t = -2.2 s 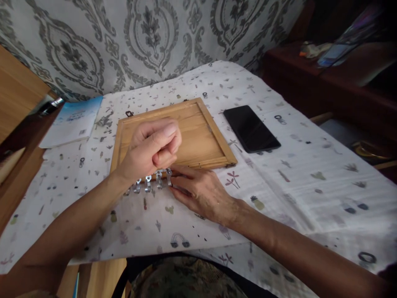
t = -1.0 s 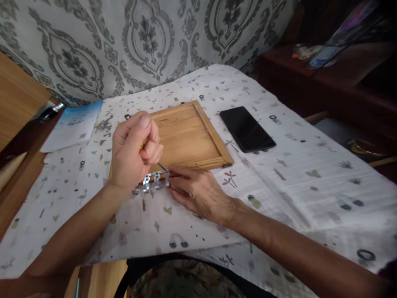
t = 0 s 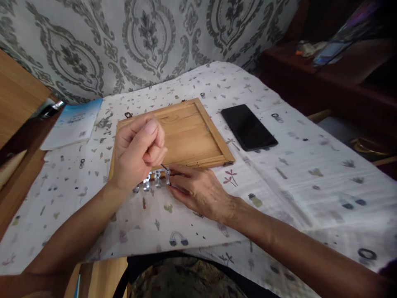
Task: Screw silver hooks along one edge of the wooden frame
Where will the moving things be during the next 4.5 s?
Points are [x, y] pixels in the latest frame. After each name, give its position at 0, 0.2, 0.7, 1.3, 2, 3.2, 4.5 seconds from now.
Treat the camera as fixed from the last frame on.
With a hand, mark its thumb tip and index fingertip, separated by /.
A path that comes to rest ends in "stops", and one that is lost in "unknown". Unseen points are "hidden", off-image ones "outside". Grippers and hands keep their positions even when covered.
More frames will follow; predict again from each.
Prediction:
left hand: [162, 116]/[159, 150] [164, 118]/[159, 151] [172, 127]/[172, 154] [161, 108]/[158, 119] [170, 138]/[174, 130] [172, 109]/[164, 130] [176, 112]/[171, 118]

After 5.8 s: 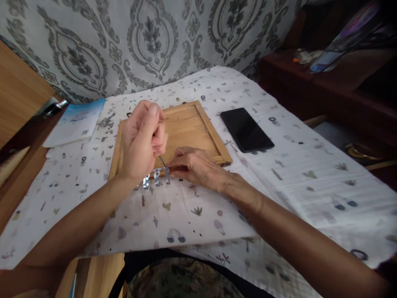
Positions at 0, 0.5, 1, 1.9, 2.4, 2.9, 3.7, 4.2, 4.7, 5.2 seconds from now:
yellow and black screwdriver: [158, 154] [163, 150] [160, 159] [160, 157] [162, 149] [164, 161] [166, 156] [162, 145] [168, 158] [166, 151]
left hand: [163, 99]/[161, 124] [187, 120]/[181, 128] [171, 103]/[169, 127] [176, 100]/[169, 123] [183, 105]/[169, 131] [177, 108]/[169, 128] [187, 109]/[176, 122] [179, 91]/[173, 120] [186, 103]/[181, 127] [180, 93]/[176, 128]
right hand: [170, 172]/[168, 173] [163, 168]/[170, 173] [171, 167]/[169, 172] [173, 170]/[171, 174] [164, 168]/[167, 172] unknown

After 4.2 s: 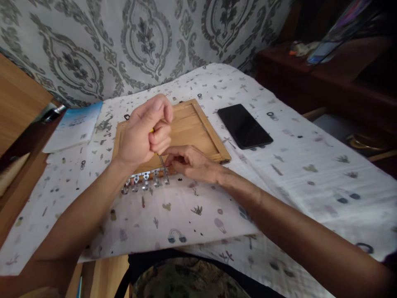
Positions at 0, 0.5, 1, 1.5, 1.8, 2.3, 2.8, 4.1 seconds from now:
yellow and black screwdriver: [156, 146] [163, 158] [160, 151] [162, 152] [151, 145] [151, 152] [165, 160] [162, 158]
left hand: [169, 91]/[166, 120] [176, 102]/[174, 126] [170, 92]/[170, 128] [172, 105]/[163, 140] [149, 96]/[152, 132] [142, 98]/[149, 141] [174, 115]/[166, 153] [166, 100]/[163, 139]
right hand: [175, 165]/[163, 165] [163, 167]/[169, 176] [180, 165]/[162, 164] [180, 165]/[164, 166] [180, 165]/[160, 160] [180, 164]/[161, 161] [181, 164]/[163, 165] [179, 164]/[164, 164]

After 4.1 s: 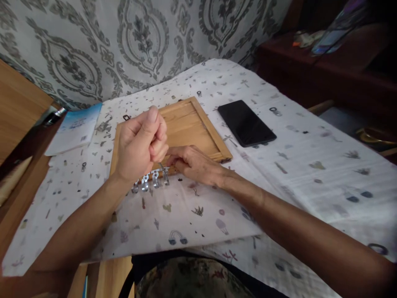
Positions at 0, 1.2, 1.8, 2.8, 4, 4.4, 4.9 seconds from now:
yellow and black screwdriver: [158, 160] [154, 163] [159, 162] [155, 155] [144, 165] [47, 150] [67, 162]
left hand: [158, 100]/[159, 141] [151, 110]/[153, 147] [170, 117]/[157, 152] [167, 94]/[160, 127] [158, 114]/[149, 138] outside [47, 122]/[58, 142]
right hand: [179, 164]/[163, 164] [180, 166]/[159, 158] [181, 166]/[162, 166] [180, 169]/[163, 170] [178, 166]/[160, 167] [169, 172]/[157, 176] [169, 170]/[157, 173]

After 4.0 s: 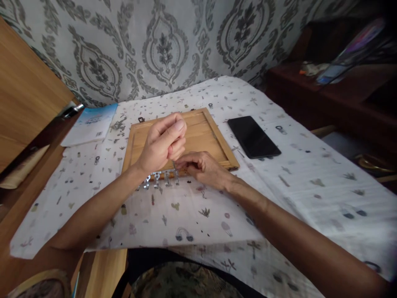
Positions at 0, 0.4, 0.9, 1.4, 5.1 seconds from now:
yellow and black screwdriver: [172, 161] [99, 138] [96, 151] [92, 157] hidden
left hand: [194, 120]/[177, 138] [66, 71]/[75, 106] [87, 115]/[91, 133] [81, 125]/[88, 141] unknown
right hand: [188, 168]/[172, 168] [180, 172]/[168, 175] [180, 171]/[169, 173] [179, 165]/[175, 163] [251, 155]/[275, 129]

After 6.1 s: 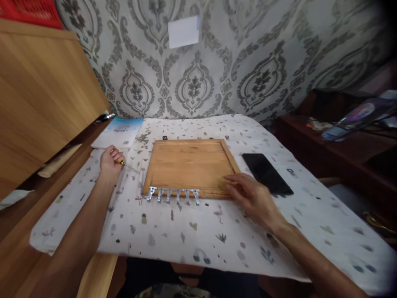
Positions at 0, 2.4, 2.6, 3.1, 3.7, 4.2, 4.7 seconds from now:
yellow and black screwdriver: [123, 164] hidden [126, 154] [153, 160] [171, 172] [189, 184] [188, 183]
silver metal hook: hidden [140, 144] [139, 143] [171, 153] [202, 170] [209, 178] [212, 195]
right hand: [227, 184]/[222, 179] [196, 175]/[192, 175] [196, 175]/[192, 175] [193, 178]/[188, 174] [197, 178]/[198, 183] [204, 187]/[208, 187] [208, 200]/[211, 203]

